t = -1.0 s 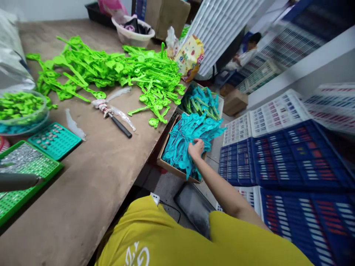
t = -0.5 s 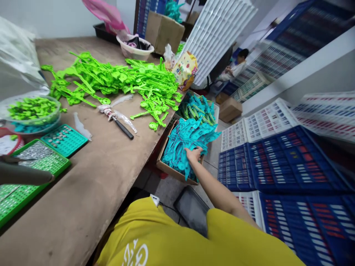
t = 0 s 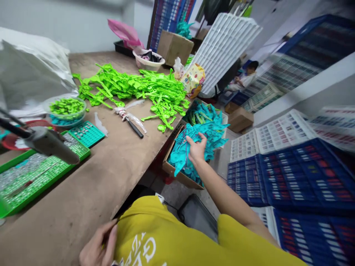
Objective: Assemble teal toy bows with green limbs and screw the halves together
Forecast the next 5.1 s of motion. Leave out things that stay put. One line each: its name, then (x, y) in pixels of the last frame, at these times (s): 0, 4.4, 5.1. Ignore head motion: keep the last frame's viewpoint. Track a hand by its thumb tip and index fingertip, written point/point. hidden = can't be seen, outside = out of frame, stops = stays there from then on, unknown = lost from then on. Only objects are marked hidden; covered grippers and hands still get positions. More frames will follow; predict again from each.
teal toy bow half: (190, 143) (78, 196) (75, 195)
right hand: (187, 136)/(199, 134) (151, 197)/(153, 199) (41, 250)/(34, 256)

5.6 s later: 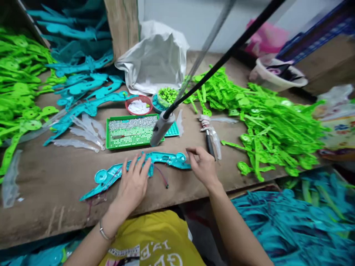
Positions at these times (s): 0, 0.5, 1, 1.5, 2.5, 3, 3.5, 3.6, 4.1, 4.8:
teal toy bow half: (148, 162) (147, 164) (145, 163) (143, 164) (144, 168) (142, 167) (141, 167) (141, 168) stops
left hand: (144, 174)/(150, 159) (148, 175)/(146, 153) (146, 176)/(141, 154) (143, 177)/(138, 157) (145, 179)/(141, 161) (142, 179)/(140, 161) stops
right hand: (189, 152)/(185, 151) (176, 120)/(172, 120) (172, 121)/(171, 121) (173, 123)/(172, 125) (168, 157)/(164, 158) (180, 145)/(174, 140) (171, 118)/(169, 123) (172, 123)/(171, 127) (162, 157)/(160, 158) (161, 158)/(160, 159)

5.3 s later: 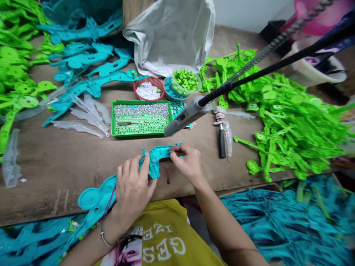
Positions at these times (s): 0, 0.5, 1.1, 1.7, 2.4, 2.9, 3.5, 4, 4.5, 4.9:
teal toy bow half: (150, 162) (145, 160) (137, 163) (138, 162) (139, 157) (139, 157) (139, 157) (139, 162) stops
thin red and blue wires with switch: (165, 169) (165, 169) (165, 169) (155, 176) (163, 174) (160, 168) (163, 176) (150, 166) (119, 163) (117, 165)
left hand: (150, 173)/(148, 154) (146, 172)/(143, 151) (138, 174)/(137, 151) (143, 178)/(142, 155) (159, 174)/(160, 175) (157, 170)/(159, 173) (160, 177)/(161, 180) (102, 187)/(94, 186) (101, 181)/(102, 183) (95, 179)/(98, 182)
right hand: (173, 152)/(170, 153) (168, 159)/(163, 152) (172, 161)/(171, 155) (162, 189)/(160, 189) (168, 181)/(171, 174) (163, 171)/(172, 165) (164, 181)/(169, 173) (155, 175)/(152, 173) (132, 160)/(132, 159) (130, 158)/(131, 159)

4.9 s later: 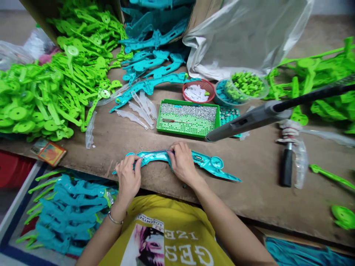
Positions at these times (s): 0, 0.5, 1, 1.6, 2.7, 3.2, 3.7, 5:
thin red and blue wires with switch: (155, 154) (162, 153) (178, 154) (201, 180) (203, 183) (205, 184) (217, 189) (184, 159)
left hand: (139, 160)/(140, 163) (147, 165)/(150, 162) (162, 173)/(167, 158) (177, 193)/(192, 178) unknown
right hand: (169, 151)/(169, 153) (175, 151)/(172, 149) (194, 151)/(189, 146) (236, 179)/(217, 168) (328, 192)/(309, 187) (309, 192)/(329, 192) (170, 199)/(167, 163) (189, 154)/(186, 157)

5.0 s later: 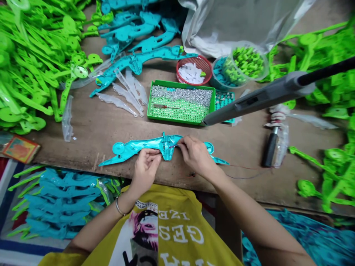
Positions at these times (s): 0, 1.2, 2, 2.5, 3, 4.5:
thin red and blue wires with switch: (176, 148) (178, 148) (172, 148) (169, 148) stops
left hand: (161, 156)/(157, 153) (169, 146)/(167, 149) (161, 148)/(159, 149) (155, 143)/(158, 143) (153, 145)/(155, 145) (149, 149)/(151, 150)
right hand: (181, 143)/(178, 146) (182, 145)/(179, 148) (174, 145)/(172, 145) (176, 150)/(168, 146) (178, 146)/(176, 138) (175, 147)/(172, 140)

